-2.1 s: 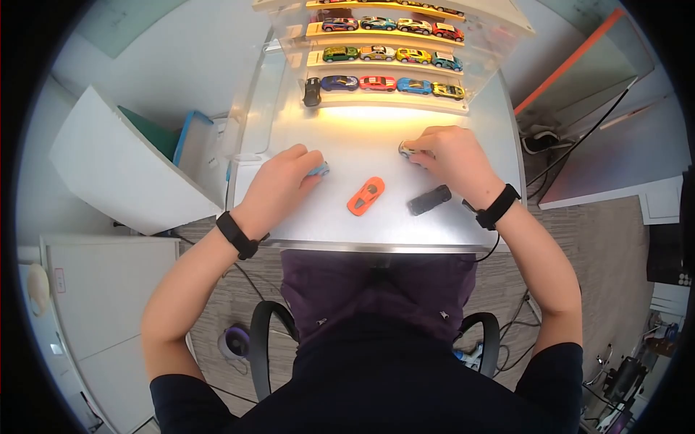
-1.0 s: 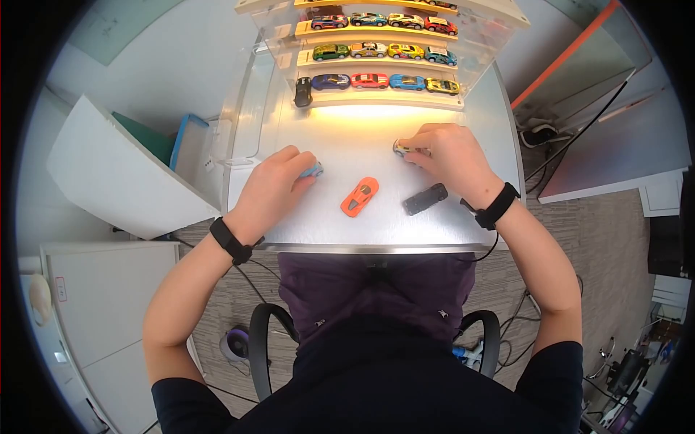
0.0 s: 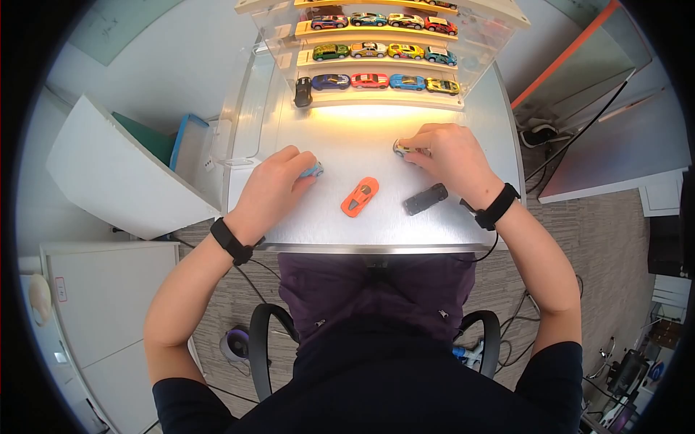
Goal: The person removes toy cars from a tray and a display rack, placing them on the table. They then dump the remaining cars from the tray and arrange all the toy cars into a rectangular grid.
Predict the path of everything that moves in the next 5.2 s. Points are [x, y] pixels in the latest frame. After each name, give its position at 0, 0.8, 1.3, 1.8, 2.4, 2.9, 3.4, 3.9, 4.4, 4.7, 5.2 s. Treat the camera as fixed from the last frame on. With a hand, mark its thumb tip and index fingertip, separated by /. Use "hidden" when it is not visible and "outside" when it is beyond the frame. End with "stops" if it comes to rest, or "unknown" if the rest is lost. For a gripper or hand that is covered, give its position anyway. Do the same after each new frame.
small light blue toy van: [311, 170] [310, 171] [378, 62] [387, 75] [387, 77] [392, 82] [380, 127] [281, 207] [355, 143] [289, 204] [352, 148]
white, yellow and red toy race car: [407, 149] [407, 149] [422, 70] [403, 86] [403, 86] [413, 82] [434, 136] [470, 194] [426, 142] [464, 198] [428, 148]
left hand: [309, 179]/[308, 169] [309, 180]/[308, 168] [380, 64]/[366, 53] [390, 81]/[374, 64] [391, 83]/[376, 67] [394, 86]/[381, 73] [382, 134]/[384, 118] [283, 217]/[284, 196] [350, 154]/[352, 138] [291, 216]/[290, 195] [352, 158]/[349, 142]
right hand: [411, 156]/[404, 143] [411, 157]/[405, 143] [433, 71]/[431, 44] [406, 89]/[406, 63] [405, 87]/[407, 62] [415, 81]/[415, 58] [431, 142]/[430, 127] [464, 200]/[461, 184] [423, 150]/[421, 136] [460, 204]/[457, 188] [425, 156]/[424, 142]

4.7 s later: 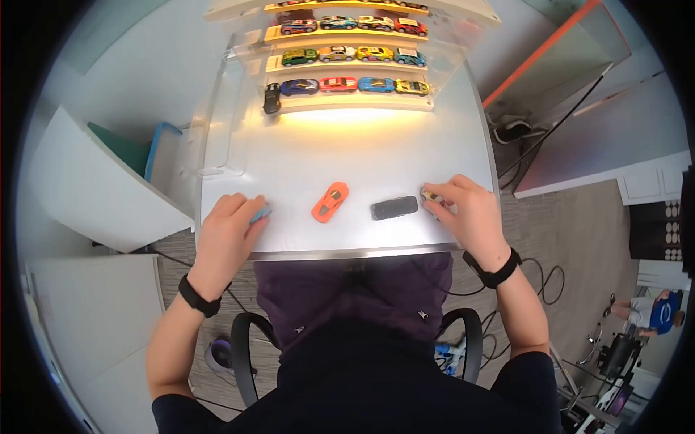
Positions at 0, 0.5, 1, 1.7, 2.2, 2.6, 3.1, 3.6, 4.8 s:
small light blue toy van: [260, 213] [320, 153] [332, 148] [325, 155] [301, 175] [278, 204] [307, 170] [338, 141] [373, 250]
white, yellow and red toy race car: [435, 199] [397, 150] [378, 132] [379, 138] [383, 147] [426, 203] [396, 172] [363, 123] [404, 253]
left hand: [262, 225]/[260, 204] [321, 164]/[318, 148] [332, 156]/[329, 143] [326, 165]/[322, 151] [304, 182]/[302, 164] [281, 211]/[279, 193] [310, 178]/[305, 165] [336, 151]/[330, 140] [377, 263]/[362, 228]
right hand: [431, 205]/[428, 190] [395, 159]/[393, 145] [372, 141]/[373, 127] [374, 145]/[376, 133] [381, 152]/[379, 142] [425, 210]/[424, 201] [394, 175]/[394, 167] [357, 130]/[363, 124] [404, 256]/[411, 204]

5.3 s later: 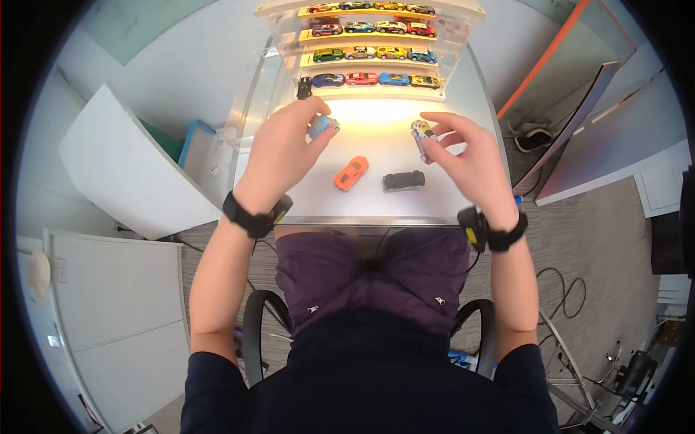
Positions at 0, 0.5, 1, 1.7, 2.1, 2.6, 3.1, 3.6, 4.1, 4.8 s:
small light blue toy van: [323, 127] [328, 153] [361, 122] [355, 120] [289, 180] [290, 182] [315, 159] [307, 164] [287, 180] [295, 173]
white, yellow and red toy race car: [424, 141] [430, 160] [392, 120] [391, 117] [435, 161] [440, 164] [429, 156] [408, 135] [430, 165] [418, 151]
left hand: [330, 131]/[324, 113] [331, 156]/[329, 143] [363, 130]/[355, 120] [355, 130]/[348, 119] [292, 187]/[292, 170] [298, 184]/[292, 175] [318, 166]/[313, 155] [302, 173]/[314, 150] [280, 190]/[292, 168] [291, 181]/[302, 160]
right hand: [427, 144]/[422, 122] [431, 166]/[428, 157] [392, 122]/[393, 119] [390, 118]/[392, 114] [434, 164]/[432, 154] [439, 167]/[439, 156] [434, 162]/[433, 155] [413, 142]/[407, 132] [436, 175]/[432, 165] [423, 157]/[422, 154]

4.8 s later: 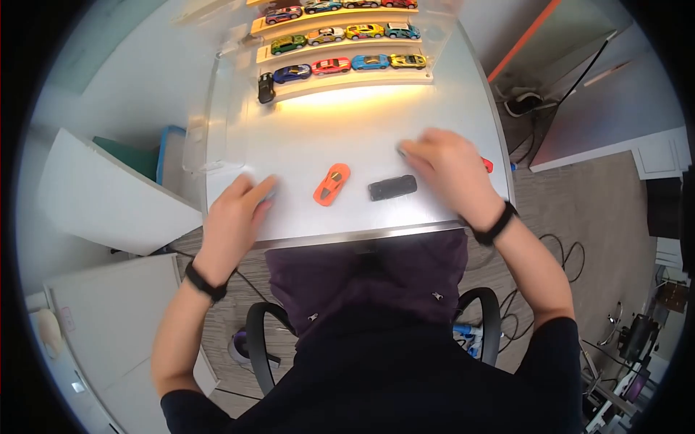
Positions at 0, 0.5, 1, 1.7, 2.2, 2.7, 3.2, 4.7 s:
small light blue toy van: [268, 195] [244, 223] [346, 218] [365, 231] [296, 206] [327, 222] [330, 223] [371, 203]
white, yellow and red toy race car: [406, 152] [462, 185] [375, 215] [390, 205] [406, 174] [374, 206] [387, 205] [417, 208]
left hand: [265, 205]/[273, 180] [241, 235]/[245, 210] [352, 227]/[344, 182] [366, 238]/[364, 199] [303, 217]/[290, 179] [331, 228]/[328, 192] [332, 226]/[330, 192] [311, 241]/[276, 187]
right hand: [413, 159]/[411, 154] [469, 198]/[460, 179] [379, 222]/[378, 176] [387, 216]/[387, 175] [412, 173]/[400, 142] [384, 210]/[361, 170] [366, 226]/[364, 171] [371, 204]/[401, 192]

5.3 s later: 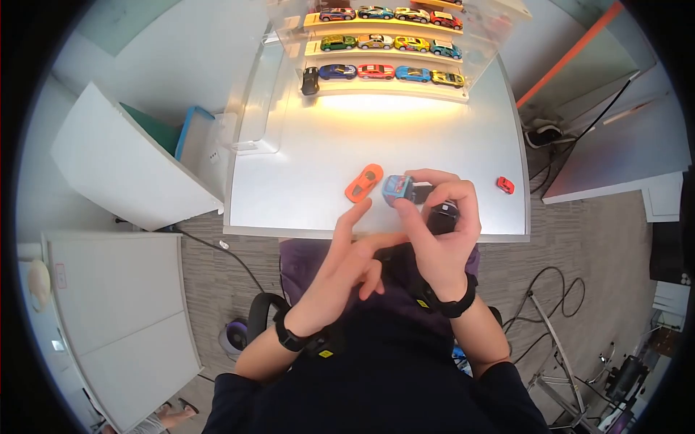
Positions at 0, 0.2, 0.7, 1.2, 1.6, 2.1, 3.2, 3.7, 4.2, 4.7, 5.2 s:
small light blue toy van: [397, 190] [386, 195] [357, 202] [347, 127] [349, 121] stops
white, yellow and red toy race car: [442, 218] [435, 226] [432, 219] [424, 140] [409, 146] [413, 147] hidden hidden [413, 151] stops
orange toy sports car: [364, 182] [364, 182] [364, 182] [364, 182] [364, 182] [392, 139] [418, 143] stops
red toy car with black underside: [421, 192] [421, 192] [421, 192] [421, 192] [421, 192] [421, 192] [421, 192] [421, 192] [433, 196] [382, 187] [385, 141]
tiny red toy car: [505, 184] [505, 184] [505, 184] [505, 184] hidden hidden hidden hidden hidden [501, 179] [444, 123]
left hand: [355, 242]/[351, 189] [255, 256]/[227, 175] [357, 216]/[356, 183] [342, 135]/[348, 118] [352, 152]/[354, 125] [384, 155]/[394, 125] [409, 151]/[425, 130] [408, 149]/[422, 121] [421, 210]/[444, 179] [376, 200]/[389, 174] [376, 155]/[392, 119]
right hand: [395, 204]/[427, 203] [390, 217]/[419, 214] [398, 220]/[417, 208] [427, 149]/[414, 125] [418, 154]/[405, 135] [418, 158]/[407, 116] [417, 151]/[409, 110] [418, 153]/[410, 109] [478, 80]/[467, 74] [497, 186]/[498, 172] [444, 126]/[442, 117]

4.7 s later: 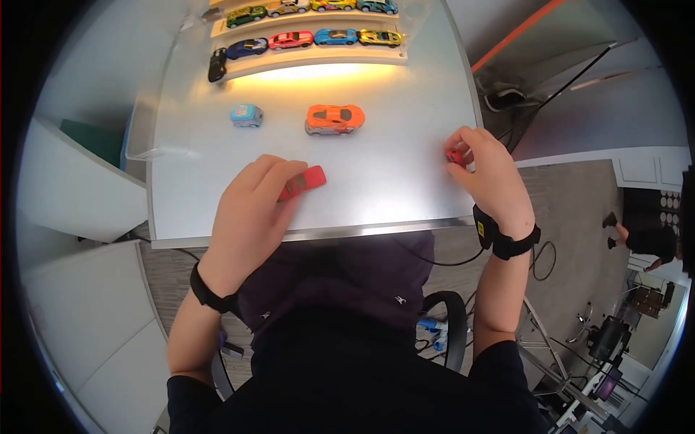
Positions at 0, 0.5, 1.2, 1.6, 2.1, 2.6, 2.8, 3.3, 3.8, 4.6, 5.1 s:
white, yellow and red toy race car: [331, 130] [331, 130] [331, 130] [331, 130] [331, 130] [331, 130] [331, 130] [331, 130] [318, 114] [259, 89] [254, 96]
orange toy sports car: [335, 117] [335, 117] [335, 117] [335, 117] [335, 117] [335, 117] [343, 122] [311, 95] [314, 85] stops
red toy car with black underside: [301, 182] [287, 129] [339, 111] [341, 113] [342, 115] hidden hidden hidden hidden hidden hidden
tiny red toy car: [456, 157] [378, 92] [371, 90] [371, 90] [371, 90] [371, 90] [371, 90] [371, 90] [371, 90] [376, 83] [390, 79]
left hand: [292, 200]/[302, 168] [274, 151]/[284, 102] [329, 122]/[352, 83] [326, 125]/[348, 86] [326, 128]/[350, 91] [324, 131]/[346, 93] [325, 136]/[346, 98] [300, 109]/[301, 93] [304, 127]/[318, 107] [264, 97]/[269, 73] [353, 41]/[357, 31]
right hand: [450, 166]/[452, 149] [377, 96]/[375, 85] [364, 98]/[369, 78] [352, 121]/[348, 69] [355, 122]/[342, 73] [349, 125]/[338, 79] [351, 124]/[345, 80] [438, 119]/[448, 94] [479, 130]/[480, 121] [375, 88]/[378, 79] [392, 80]/[394, 76]

